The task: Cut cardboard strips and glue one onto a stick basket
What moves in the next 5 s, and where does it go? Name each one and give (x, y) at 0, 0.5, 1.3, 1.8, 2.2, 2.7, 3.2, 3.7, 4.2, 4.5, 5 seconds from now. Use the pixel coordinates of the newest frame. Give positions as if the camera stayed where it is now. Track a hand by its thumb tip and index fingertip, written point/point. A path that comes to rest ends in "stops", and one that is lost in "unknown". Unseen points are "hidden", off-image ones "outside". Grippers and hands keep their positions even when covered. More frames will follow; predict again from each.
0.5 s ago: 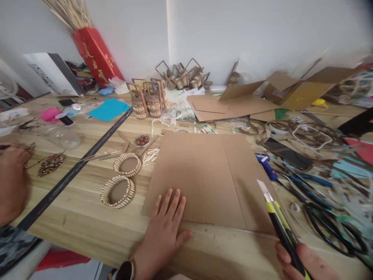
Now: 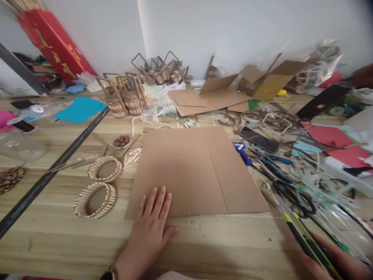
yellow and black utility knife: hidden hidden (268, 236) (260, 232) (256, 232) (255, 230) (253, 234) (246, 232) (228, 235) (229, 228) (223, 224)
large flat cardboard sheet: (188, 171) (192, 168) (191, 166) (190, 165) (191, 166) (193, 165) (192, 166) (193, 167) (192, 166) (192, 164) (194, 162)
left hand: (174, 222)/(171, 195) (173, 211)/(177, 190) (176, 207)/(181, 190) (176, 207)/(180, 190) (178, 202)/(181, 189) (184, 186)/(191, 176) (184, 184)/(191, 175) (184, 184)/(191, 175) (184, 184)/(191, 175) (186, 182)/(191, 172) (188, 178)/(192, 171)

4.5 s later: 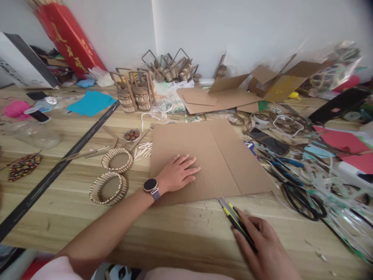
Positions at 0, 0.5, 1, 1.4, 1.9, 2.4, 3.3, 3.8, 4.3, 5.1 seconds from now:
yellow and black utility knife: (238, 224) (231, 220) (229, 220) (231, 224) (219, 220) (206, 228) (190, 223) (184, 237) (207, 229) (207, 224)
left hand: (195, 178)/(199, 169) (196, 174)/(200, 168) (191, 168)/(195, 162) (182, 165)/(185, 159) (182, 165)/(184, 158) (182, 165)/(184, 158) (183, 166)/(185, 157) (183, 166)/(185, 158) (176, 162)/(176, 154) (160, 203)/(164, 195)
right hand: (236, 229)/(234, 209) (231, 231)/(230, 210) (228, 227)/(226, 206) (230, 229)/(229, 208) (220, 232)/(219, 210) (211, 234)/(206, 211) (198, 232)/(191, 212) (195, 240)/(185, 219) (212, 239)/(205, 215) (211, 234)/(206, 210)

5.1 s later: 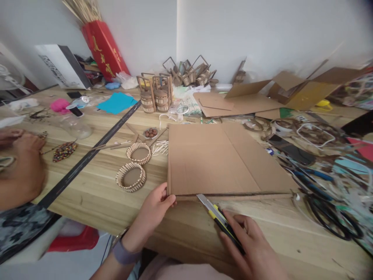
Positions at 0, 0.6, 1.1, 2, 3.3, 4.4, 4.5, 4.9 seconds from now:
yellow and black utility knife: (221, 222) (217, 220) (234, 172) (228, 168) stops
large flat cardboard sheet: (219, 159) (214, 159) (213, 159) (211, 156) stops
narrow cardboard strip: (230, 198) (231, 200) (229, 200) (215, 202) (218, 214) (209, 185) (211, 187) (203, 184)
left hand: (177, 196)/(179, 189) (174, 197)/(177, 184) (171, 192)/(162, 177) (172, 192)/(163, 178) (168, 205)/(157, 180) (226, 171)/(215, 171) (230, 170)/(216, 175) (217, 159)/(199, 157)
right hand: (224, 234)/(220, 210) (221, 230)/(216, 210) (236, 180)/(235, 167) (164, 203)/(164, 199) unknown

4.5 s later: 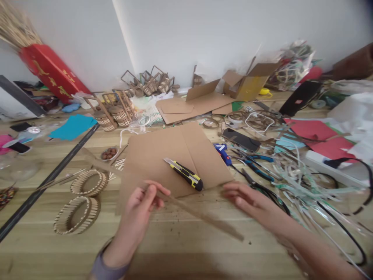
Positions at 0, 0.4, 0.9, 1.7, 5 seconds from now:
narrow cardboard strip: (169, 199) (169, 195) (183, 192) (167, 191) (167, 191)
left hand: (159, 185)/(159, 190) (162, 171)/(155, 169) (198, 201)/(201, 199) (236, 198)/(235, 199) (181, 229)/(184, 221)
right hand: (233, 198)/(223, 192) (262, 194)/(240, 186) (244, 196)/(246, 198) (264, 222)/(261, 222) (273, 170)/(275, 165)

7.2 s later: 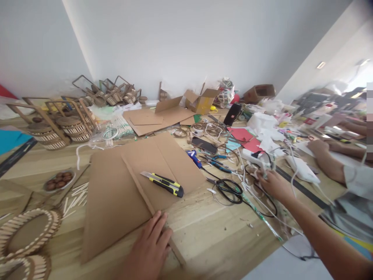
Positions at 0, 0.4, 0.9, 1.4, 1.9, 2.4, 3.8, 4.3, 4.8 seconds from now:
tangle of white and green plastic strips: (263, 173) (271, 169) (254, 188) (250, 185) (243, 180) (241, 179) (248, 184) (277, 168) (252, 209)
right hand: (253, 175)/(254, 173) (263, 167)/(267, 170) (256, 193)/(252, 187) (245, 186)/(245, 181) (238, 181)/(240, 176) (236, 183)/(239, 179) (237, 173)/(240, 170) (258, 152)/(258, 154) (247, 208)/(251, 212)

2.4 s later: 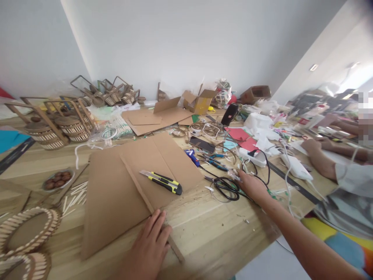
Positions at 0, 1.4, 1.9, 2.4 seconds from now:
tangle of white and green plastic strips: (239, 177) (246, 182) (273, 166) (249, 206)
right hand: (234, 181)/(236, 177) (235, 172)/(237, 168) (254, 151)/(255, 153) (244, 205)/(248, 209)

